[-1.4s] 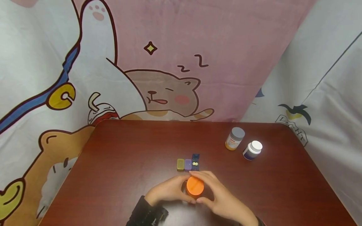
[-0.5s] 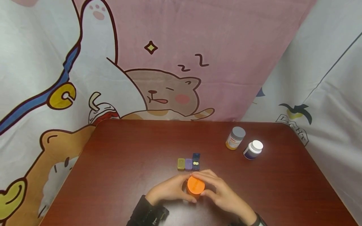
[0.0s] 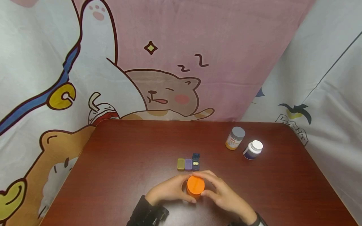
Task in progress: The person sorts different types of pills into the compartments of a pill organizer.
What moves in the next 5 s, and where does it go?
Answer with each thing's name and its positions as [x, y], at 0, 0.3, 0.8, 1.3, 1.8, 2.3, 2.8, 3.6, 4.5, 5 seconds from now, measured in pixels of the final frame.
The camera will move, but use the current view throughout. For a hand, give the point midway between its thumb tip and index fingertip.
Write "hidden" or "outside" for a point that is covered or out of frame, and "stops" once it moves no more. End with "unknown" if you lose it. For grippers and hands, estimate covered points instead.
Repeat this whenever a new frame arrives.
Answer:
right hand: [195, 186] [194, 188] [192, 190] [199, 185] [192, 189] [185, 189] [189, 188] [199, 185] [185, 191] [192, 189]

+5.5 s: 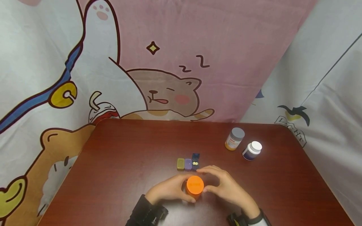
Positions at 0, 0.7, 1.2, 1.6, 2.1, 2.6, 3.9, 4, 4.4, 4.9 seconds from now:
orange pill bottle with orange lid: [195, 186] [194, 186] [194, 185] [196, 182] [236, 164] [267, 164] [267, 164] [267, 164] [267, 164] [269, 163]
left hand: [198, 193] [198, 191] [197, 191] [198, 187] [197, 182] [196, 180] [191, 176] [189, 174] [181, 166] [177, 164]
right hand: [198, 184] [186, 189] [187, 186] [190, 183] [235, 160] [272, 157] [272, 158] [272, 158] [268, 157] [227, 159]

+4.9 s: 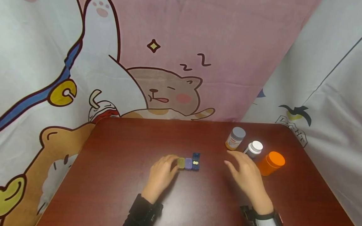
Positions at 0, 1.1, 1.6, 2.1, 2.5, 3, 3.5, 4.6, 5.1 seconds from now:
left hand: [178, 163] [184, 173] [185, 174] unknown
right hand: [227, 158] [193, 164] [193, 175] [193, 176] [193, 176] [193, 175] [186, 167] [187, 168] [188, 157]

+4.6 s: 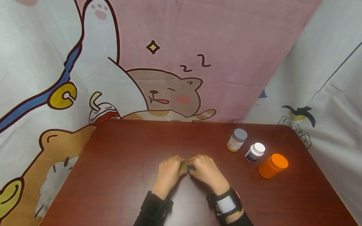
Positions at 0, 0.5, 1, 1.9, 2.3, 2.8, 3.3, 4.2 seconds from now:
white pill bottle with dark blue label: [254, 153] [254, 153] [254, 153] [250, 154] [252, 154] [252, 154] [244, 159] [206, 186]
white bottle cap: [259, 148] [259, 148] [259, 148] [254, 148] [257, 147] [256, 147] [249, 153] [210, 182]
right hand: [188, 170] [189, 159] [189, 154] [249, 146] [257, 148] [256, 149] [249, 155] [207, 183]

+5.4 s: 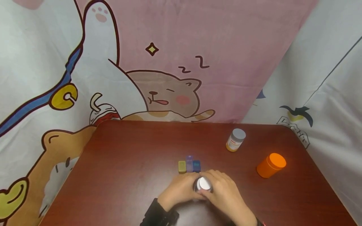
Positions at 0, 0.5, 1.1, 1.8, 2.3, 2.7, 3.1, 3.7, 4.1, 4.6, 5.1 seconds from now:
right hand: [198, 185] [198, 185] [199, 186] [199, 188] [200, 187] [202, 178] [202, 183] [201, 187] [201, 186] [199, 188] [201, 185]

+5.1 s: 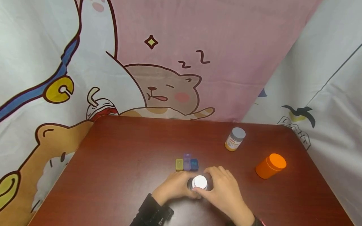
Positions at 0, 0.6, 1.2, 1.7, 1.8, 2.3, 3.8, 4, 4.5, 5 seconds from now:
white pill bottle with dark blue label: [198, 185] [198, 185] [197, 187] [195, 188] [196, 188] [198, 186] [199, 187] [199, 187] [203, 181] [202, 160]
white bottle cap: [200, 182] [200, 182] [199, 184] [198, 186] [199, 181] [236, 190] [258, 204] stops
left hand: [200, 192] [202, 190] [201, 191] [200, 192] [200, 192] [200, 193] [177, 166] [179, 167] stops
right hand: [199, 184] [196, 187] [195, 186] [198, 186] [200, 186] [234, 196] [211, 196] [201, 191] [201, 184] [200, 161]

